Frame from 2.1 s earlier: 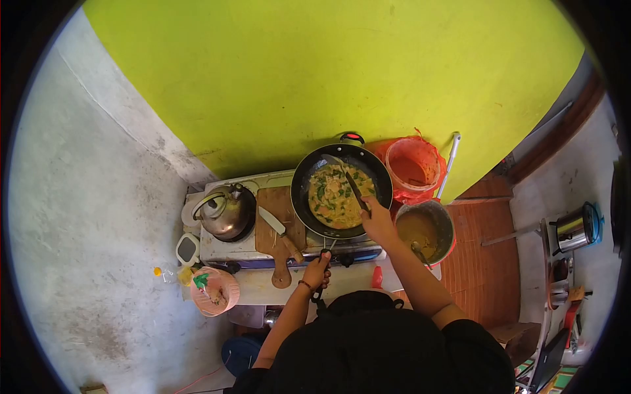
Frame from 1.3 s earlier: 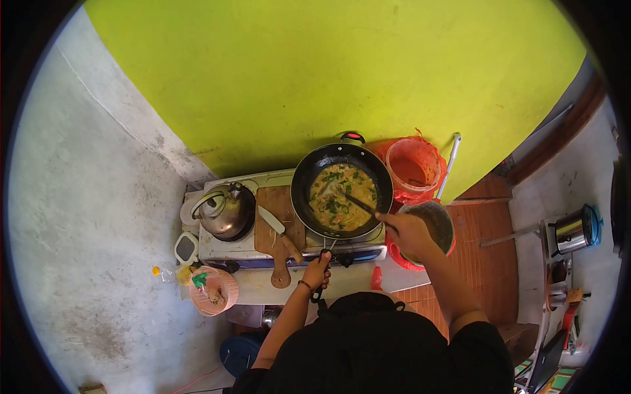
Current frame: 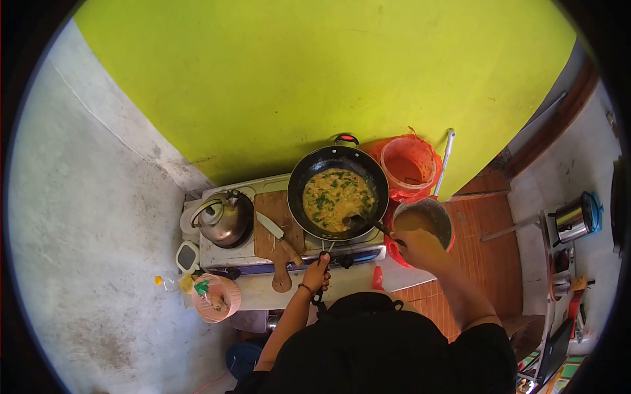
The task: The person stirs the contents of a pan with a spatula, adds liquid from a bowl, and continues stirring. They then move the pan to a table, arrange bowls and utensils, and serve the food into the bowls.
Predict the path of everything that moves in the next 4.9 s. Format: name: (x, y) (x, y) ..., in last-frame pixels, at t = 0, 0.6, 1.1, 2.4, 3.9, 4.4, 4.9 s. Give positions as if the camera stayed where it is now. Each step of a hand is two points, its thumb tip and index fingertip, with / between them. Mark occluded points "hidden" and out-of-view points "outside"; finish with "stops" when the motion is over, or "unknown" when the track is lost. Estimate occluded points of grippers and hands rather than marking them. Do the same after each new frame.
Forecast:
metal spatula with dark handle: (375, 225) (343, 200) (384, 220) (363, 225) (345, 189) (372, 175) (353, 202)
right hand: (403, 246)/(394, 236) (366, 229)/(361, 216) (414, 244)/(405, 228) (395, 246)/(387, 235) (370, 206)/(367, 197) (397, 197)/(396, 186) (382, 226)/(381, 217)

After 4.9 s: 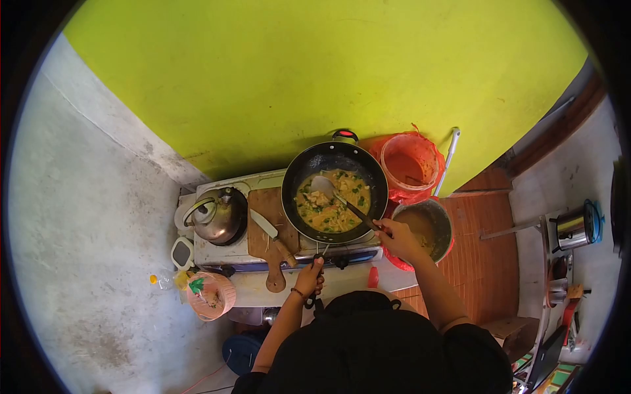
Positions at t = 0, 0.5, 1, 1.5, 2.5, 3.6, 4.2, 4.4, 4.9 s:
metal spatula with dark handle: (349, 206) (359, 205) (366, 210) stops
small metal ladle: (415, 180) (415, 180) (415, 180) (418, 180) (419, 166) (378, 171) (370, 198) (379, 185) (418, 182)
right hand: (378, 233)/(378, 222) (382, 232)/(384, 227) (422, 193)/(423, 196) (425, 177)/(432, 178) (434, 178)/(435, 175) (418, 197)/(417, 197) (407, 215)/(405, 214) (417, 204)/(415, 207) (431, 185)/(432, 188)

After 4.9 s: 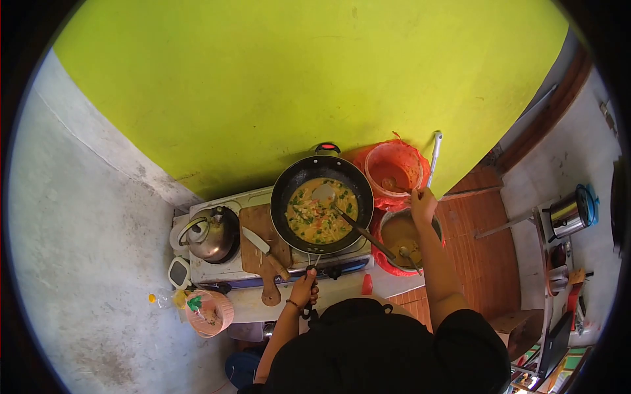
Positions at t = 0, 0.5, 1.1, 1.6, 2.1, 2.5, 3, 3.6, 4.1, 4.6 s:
metal spatula with dark handle: (351, 221) (351, 221) (349, 230) (353, 198) (340, 232) (337, 220) (360, 195) (372, 219) (341, 220) (345, 199)
right hand: (414, 190)/(415, 194) (397, 196)/(410, 195) (389, 249)/(383, 238) (375, 223)/(372, 212) (378, 249)/(372, 238) (368, 245)/(365, 234) (379, 225)/(379, 212) (416, 236)/(411, 221) (368, 243)/(367, 233) (374, 226)/(370, 214)

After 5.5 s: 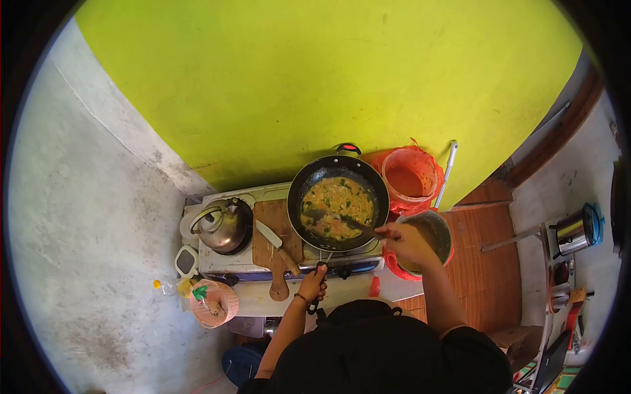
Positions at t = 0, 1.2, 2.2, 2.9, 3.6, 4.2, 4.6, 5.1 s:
black wok: (338, 203) (339, 203) hidden (340, 202) (338, 234) (351, 266) (367, 272) (421, 303)
metal spatula with dark handle: (351, 222) (345, 205) (365, 190) (375, 215) (372, 235) (386, 271) (400, 278) (443, 316)
right hand: (385, 241)/(380, 231) (367, 235)/(365, 222) (385, 218)/(384, 207) (395, 242)/(395, 230) (397, 266)/(396, 253) (410, 318)/(410, 304) (425, 329)/(425, 317) (461, 364)/(462, 353)

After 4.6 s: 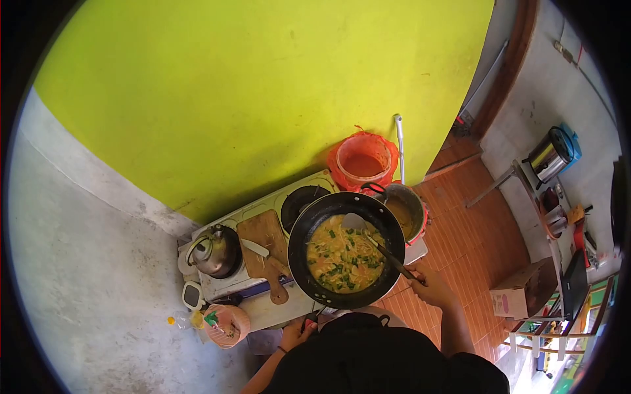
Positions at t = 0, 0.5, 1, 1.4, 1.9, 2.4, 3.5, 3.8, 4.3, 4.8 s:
black wok: (346, 250) (404, 262) (482, 255) (525, 235) (534, 209) (549, 199) (543, 205) (543, 205) (547, 204) (548, 204)
metal spatula with dark handle: (380, 247) (443, 268) (525, 263) (550, 239) (561, 205) (565, 196) (552, 217) stops
clear plastic cup: hidden hidden (556, 229) (556, 229) (556, 229) (556, 229) (568, 221) (580, 197) (559, 182) (579, 171)
left hand: (315, 325)/(310, 321) (346, 320)/(341, 322) (437, 291)/(423, 289) (500, 253)/(491, 253) (519, 227)/(508, 228) (549, 227)/(542, 234) (545, 236)/(539, 239) (545, 237)/(540, 239) (552, 235)/(547, 240) (552, 233)/(548, 238)
right hand: (411, 281)/(408, 272) (463, 306)/(460, 296) (531, 292)/(528, 286) (555, 263)/(553, 260) (568, 227)/(566, 225) (575, 214)/(573, 210) (567, 226)/(567, 228) (580, 205)/(579, 207) (556, 189)/(556, 192) (564, 199)/(563, 199)

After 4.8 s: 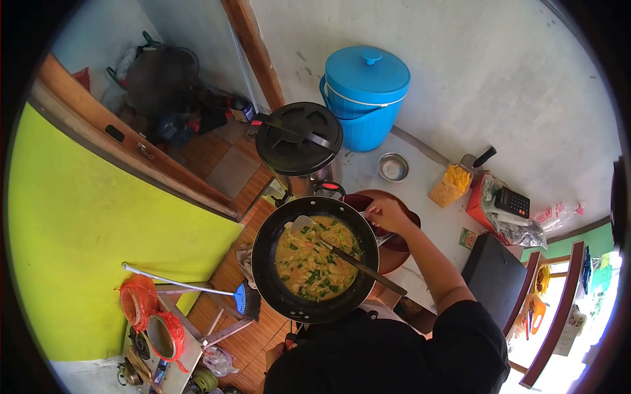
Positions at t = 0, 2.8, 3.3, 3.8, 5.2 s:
black wok: (315, 259) hidden hidden (316, 275) (269, 300)
clear plastic cup: hidden (377, 199) (394, 183) (402, 194) (361, 236)
right hand: (370, 215)/(369, 214) (389, 199)/(392, 202) (412, 186)/(411, 192) (418, 200)/(416, 207) (342, 301)/(344, 299)

